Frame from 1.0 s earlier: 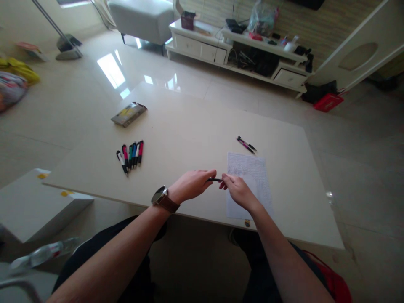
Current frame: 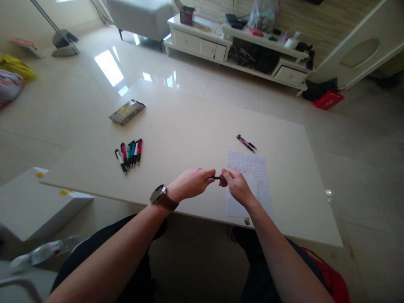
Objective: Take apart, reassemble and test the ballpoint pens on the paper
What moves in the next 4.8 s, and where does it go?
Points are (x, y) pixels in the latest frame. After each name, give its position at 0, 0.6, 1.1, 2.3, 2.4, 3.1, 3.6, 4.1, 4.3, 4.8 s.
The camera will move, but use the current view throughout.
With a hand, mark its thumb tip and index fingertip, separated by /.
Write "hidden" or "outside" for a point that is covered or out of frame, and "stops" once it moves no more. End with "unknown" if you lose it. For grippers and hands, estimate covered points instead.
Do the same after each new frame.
green ballpoint pen (barrel): (211, 178) (209, 177) (211, 176) (210, 173) (210, 172) (207, 172) (201, 171) (200, 170) (200, 174) (203, 177)
silver pen tip cone: hidden hidden hidden (222, 172) (224, 174) (234, 179) (212, 177) (211, 178) stops
left hand: (213, 179)/(212, 181) (212, 179)/(211, 177) (212, 175)/(208, 180) (211, 174)/(208, 178) (211, 174)/(208, 177) (208, 175)/(207, 173) (204, 174)/(203, 170) (201, 171)/(198, 178) (202, 177)/(202, 177) (203, 180)/(204, 177)
right hand: (221, 170)/(219, 181) (219, 172)/(221, 177) (217, 177)/(218, 177) (221, 174)/(221, 175) (224, 176)/(223, 177) (234, 182)/(232, 182) (213, 177)/(212, 177) (212, 179)/(211, 175) (216, 172)/(211, 172) (209, 178)/(213, 176)

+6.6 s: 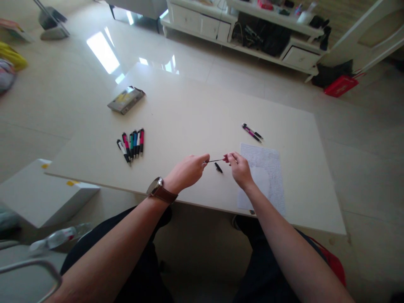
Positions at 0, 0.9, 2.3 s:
green ballpoint pen (barrel): (206, 162) (204, 163) (198, 164)
left hand: (206, 164)/(208, 165) (204, 164)/(205, 167) (198, 168)/(201, 166)
right hand: (228, 154)/(223, 158) (222, 168)/(218, 164) (226, 165)/(226, 164)

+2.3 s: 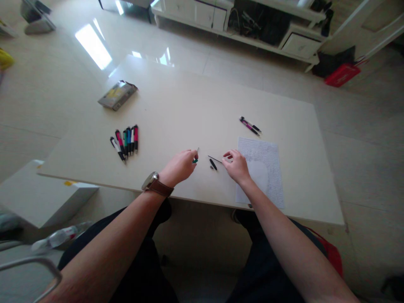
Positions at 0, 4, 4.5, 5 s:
right hand: (224, 159)/(223, 159) (193, 191)/(203, 200) (194, 189)/(195, 190) unknown

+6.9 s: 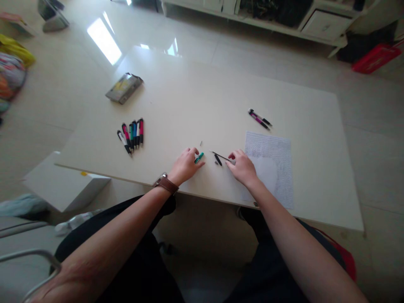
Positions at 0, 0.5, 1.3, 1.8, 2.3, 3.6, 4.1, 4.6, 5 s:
green ballpoint pen (barrel): (199, 157) (200, 153) (196, 148) (194, 150) (182, 150) (187, 150) (202, 154) (203, 158) (193, 156)
thin ink refill: (222, 157) (221, 154) (213, 148) (207, 151) (190, 147) (197, 150) (210, 153) (210, 158) (204, 155)
small pen spring: (201, 143) (201, 143) (201, 143) (201, 143) hidden (211, 149) (219, 153) hidden hidden
left hand: (202, 162)/(198, 156) (198, 156)/(199, 156) (194, 151)/(197, 153) (194, 154)/(197, 156) (191, 152)/(188, 156) (192, 154)/(194, 157) (205, 157)/(205, 160) (208, 161)/(207, 164) (201, 158)/(200, 160)
right hand: (227, 161)/(228, 160) (227, 158)/(226, 158) (222, 151)/(219, 152) (218, 152)/(213, 153) (195, 153)/(195, 142) (213, 150)/(215, 142) (221, 156)/(222, 146) (216, 160)/(216, 150) (218, 160)/(221, 160)

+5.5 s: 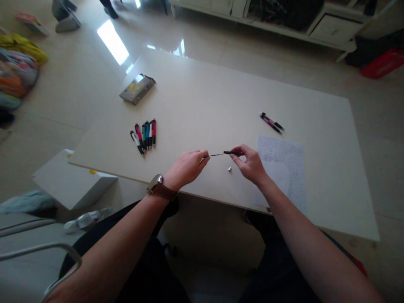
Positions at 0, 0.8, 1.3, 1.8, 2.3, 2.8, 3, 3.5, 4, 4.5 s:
green ballpoint pen (barrel): (205, 157) (216, 162) (219, 162) (215, 156) (217, 157) (223, 157) (229, 159) (235, 157) (243, 155) (239, 157)
black pen grip section: (229, 152) (226, 161) (226, 161) hidden hidden hidden hidden hidden hidden hidden
silver pen tip cone: (230, 169) (230, 169) (230, 169) (231, 167) (232, 156) (236, 156) hidden hidden hidden hidden
left hand: (210, 158)/(208, 162) (214, 169)/(216, 159) (221, 166)/(219, 163) (215, 159)/(215, 158) (217, 160)/(216, 160) (225, 161)/(224, 158) (230, 162)/(228, 161) (239, 157)/(234, 156) (243, 158)/(238, 158) (244, 159)/(239, 159)
right hand: (231, 155)/(231, 155) (223, 164)/(222, 163) (232, 153)/(229, 164) (231, 168)/(228, 170) (230, 157)/(231, 156) (234, 155)/(233, 158) (240, 151)/(241, 167) (250, 152)/(247, 159) (254, 156)/(252, 159) (255, 156)/(254, 164)

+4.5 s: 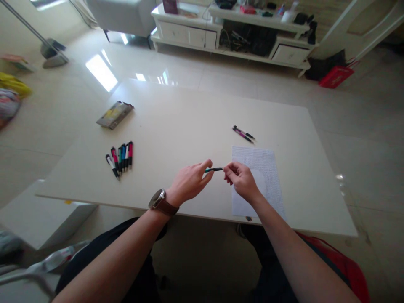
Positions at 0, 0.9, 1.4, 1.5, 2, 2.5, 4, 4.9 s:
green ballpoint pen (barrel): (210, 170) (214, 171) (219, 179) (222, 178) (280, 172) (262, 171) (232, 189) (244, 158)
sheet of scribbled paper: (258, 182) (258, 182) (258, 182) (258, 182) (254, 181) (235, 192) (223, 199) (229, 194)
left hand: (213, 171)/(211, 171) (216, 173)/(214, 174) (219, 181)/(219, 177) (223, 180)/(224, 171) (239, 210)/(250, 196) (228, 218)/(238, 201) (218, 217)/(223, 212) (222, 221)/(230, 204)
right hand: (222, 167)/(225, 174) (222, 167)/(229, 181) (223, 184)/(215, 178) (228, 182)/(221, 178) (291, 156)/(284, 174) (267, 152)/(252, 162) (217, 188)/(221, 192) (239, 160)/(240, 160)

